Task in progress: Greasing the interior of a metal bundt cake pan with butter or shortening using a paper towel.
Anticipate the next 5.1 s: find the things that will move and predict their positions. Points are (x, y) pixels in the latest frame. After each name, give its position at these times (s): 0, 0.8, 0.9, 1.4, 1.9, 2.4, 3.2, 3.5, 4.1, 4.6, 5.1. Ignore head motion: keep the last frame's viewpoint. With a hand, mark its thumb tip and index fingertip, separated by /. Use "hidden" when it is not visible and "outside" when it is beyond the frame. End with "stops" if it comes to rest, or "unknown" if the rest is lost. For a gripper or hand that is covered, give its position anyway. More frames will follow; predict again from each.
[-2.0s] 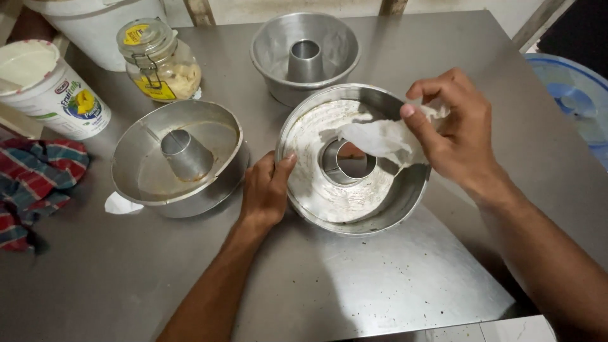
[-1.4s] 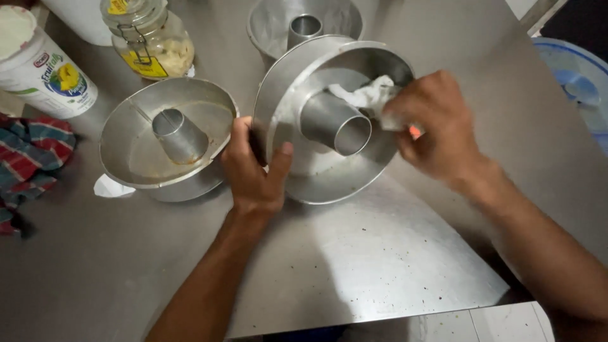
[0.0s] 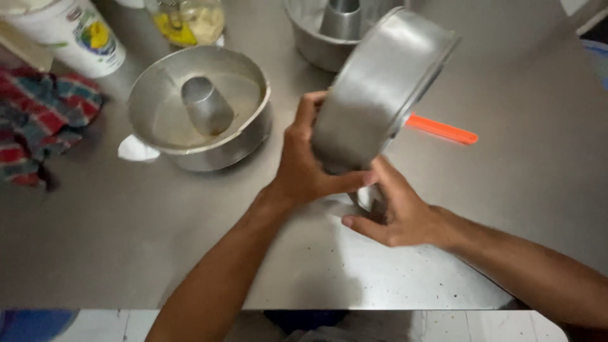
metal bundt pan with ring handles: (382, 90) (348, 111) (348, 106) (347, 103) (349, 93) (345, 88) (344, 95) (341, 91) stops
crumpled white paper towel: (367, 199) (361, 207) (358, 203) (362, 201) (354, 192) (347, 185) (344, 196) (342, 200) (350, 179) (356, 163) hidden
left hand: (376, 181)/(338, 100) (349, 191)/(313, 130) (348, 190)/(314, 125) (342, 190)/(308, 125) (347, 177)/(307, 117) (345, 165)/(301, 112) (334, 169)/(294, 119) (331, 171)/(286, 120) (329, 165)/(286, 109) (333, 170)/(286, 118) (332, 172)/(287, 119)
right hand: (346, 215)/(345, 135) (348, 231)/(345, 194) (339, 225)/(342, 195) (341, 245)/(330, 192) (345, 221)/(367, 209) (349, 199)/(348, 133) (341, 218)/(338, 156) (335, 232)/(327, 171) (337, 225)/(327, 163) (343, 190)/(343, 135) (337, 189)/(338, 142)

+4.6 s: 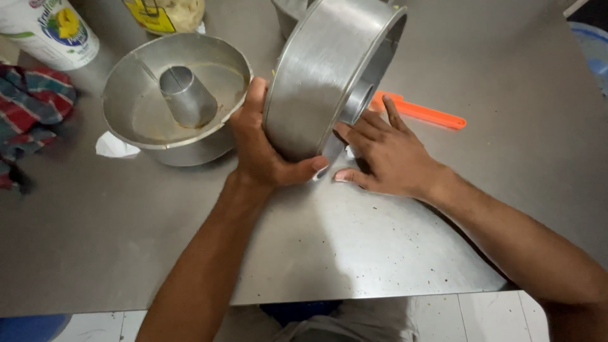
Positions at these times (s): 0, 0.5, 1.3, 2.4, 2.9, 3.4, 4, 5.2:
metal bundt pan with ring handles: (333, 76) (333, 73) (334, 69) (321, 80) (323, 70) (321, 70) (324, 63) (343, 81)
crumpled white paper towel: (350, 152) hidden hidden (332, 165) (345, 162) (345, 162) (339, 174) hidden
orange spatula: (416, 111) (416, 111) (416, 111) (416, 111) (424, 76) (430, 62) (441, 64) (441, 64)
left hand: (326, 159)/(276, 106) (325, 161)/(277, 107) (351, 167)/(307, 89) (310, 170)/(260, 89) (314, 159)/(286, 105) (320, 157)/(290, 107) (336, 148)/(304, 101) (347, 177)/(310, 102)
right hand: (337, 180)/(335, 123) (331, 179)/(331, 131) (341, 181)/(337, 171) (333, 215)/(327, 145) (406, 122)/(404, 108) (438, 83)/(441, 76) (343, 214)/(322, 163) (335, 185)/(344, 132)

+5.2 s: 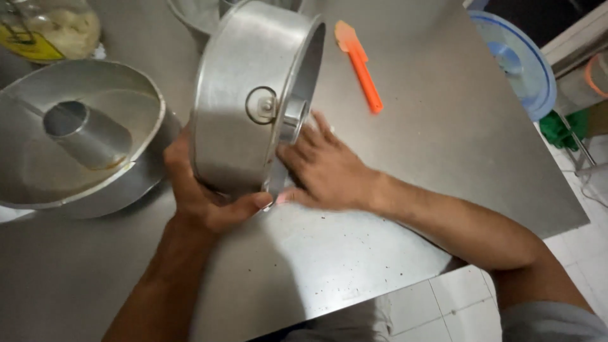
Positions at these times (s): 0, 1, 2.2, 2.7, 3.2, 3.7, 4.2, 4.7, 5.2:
crumpled white paper towel: hidden (276, 216) hidden hidden hidden (294, 181) (294, 153) (305, 155) (291, 162)
left hand: (281, 200)/(226, 126) (263, 193)/(237, 142) (263, 189)/(233, 138) (264, 187)/(234, 136) (267, 185)/(233, 134) (263, 187)/(196, 129) (265, 187)/(233, 132) stops
right hand: (277, 204)/(278, 146) (285, 273)/(258, 211) (282, 223)/(273, 174) (282, 213)/(277, 163) (286, 239)/(282, 204) (290, 192)/(267, 173) (293, 151)/(294, 153) (311, 148)/(295, 134) (284, 160)/(282, 155)

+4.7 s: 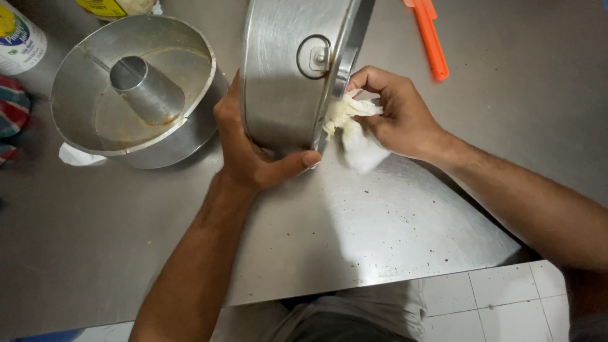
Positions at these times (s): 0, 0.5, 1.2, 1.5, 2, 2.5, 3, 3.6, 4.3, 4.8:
metal bundt pan with ring handles: (302, 65) (301, 63) (304, 66) (303, 67) (318, 68) (318, 67) (319, 67) (313, 64) (306, 67) (312, 64)
crumpled white paper towel: (353, 125) (339, 131) hidden hidden hidden hidden hidden hidden hidden hidden
left hand: (315, 151)/(282, 90) (316, 150)/(285, 91) (314, 149)/(286, 80) (307, 156)/(280, 94) (321, 158)/(292, 101) (318, 155)/(290, 96) (319, 157)/(291, 101) (310, 156)/(259, 84) (311, 150)/(281, 93) (294, 153)/(240, 78)
right hand: (361, 117)/(347, 100) (332, 128)/(330, 123) (335, 149)/(338, 93) (339, 241)/(293, 155) (339, 237)/(301, 176) (344, 224)/(300, 165) (336, 204)/(335, 174) (335, 262)/(302, 158) (329, 184)/(303, 138) (329, 239)/(290, 158)

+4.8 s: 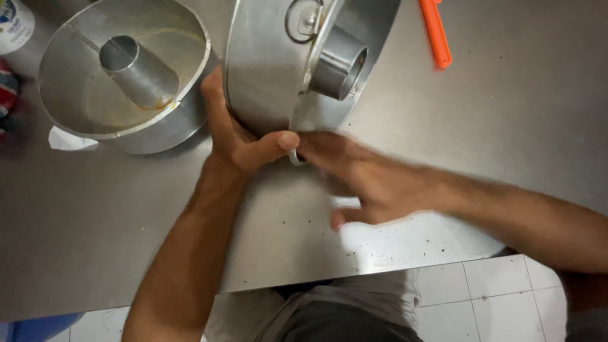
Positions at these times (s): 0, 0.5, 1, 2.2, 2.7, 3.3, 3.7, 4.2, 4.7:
metal bundt pan with ring handles: (309, 48) (309, 54) (310, 51) (323, 29) (335, 34) (336, 34) (335, 30) (342, 32) (341, 34)
left hand: (289, 140)/(234, 62) (298, 137)/(276, 82) (308, 144)/(278, 89) (314, 133)/(274, 52) (328, 146)/(291, 66) (333, 144)/(290, 67) (329, 143)/(294, 72) (328, 138)/(290, 78) (330, 134)/(296, 85)
right hand: (323, 229)/(286, 147) (343, 247)/(285, 152) (315, 228)/(289, 160) (336, 109)/(348, 41) (321, 179)/(339, 130) (327, 146)/(355, 121) (323, 208)/(314, 150) (317, 198)/(320, 149) (323, 138)/(336, 70)

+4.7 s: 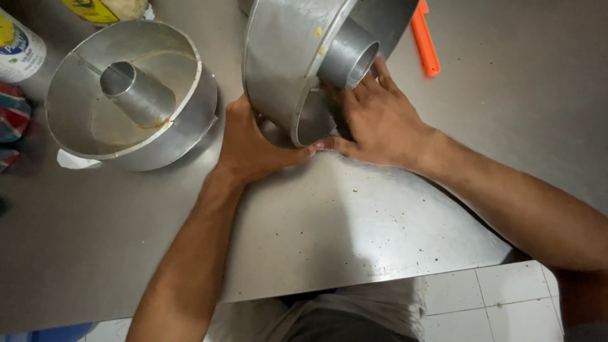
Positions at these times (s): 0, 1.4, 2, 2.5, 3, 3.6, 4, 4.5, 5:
metal bundt pan with ring handles: (325, 48) (304, 58) (321, 56) (317, 48) (326, 44) (324, 54) (325, 54) (327, 40) (318, 48)
crumpled white paper towel: hidden (357, 52) (331, 89) (307, 124) (335, 132) (336, 137) (336, 140) (328, 125) (321, 110)
left hand: (319, 144)/(284, 98) (283, 141)/(256, 65) (313, 152)/(277, 93) (316, 149)/(283, 100) (322, 137)/(287, 90) (325, 153)/(288, 88) (328, 151)/(293, 84) (325, 153)/(280, 91) (303, 150)/(249, 45)
right hand: (314, 147)/(325, 80) (321, 127)/(341, 103) (321, 134)/(350, 104) (331, 145)/(309, 144) (334, 144)/(320, 146) (329, 123)/(336, 127) (328, 130)/(326, 143) (334, 105)/(348, 117) (326, 123)/(314, 117)

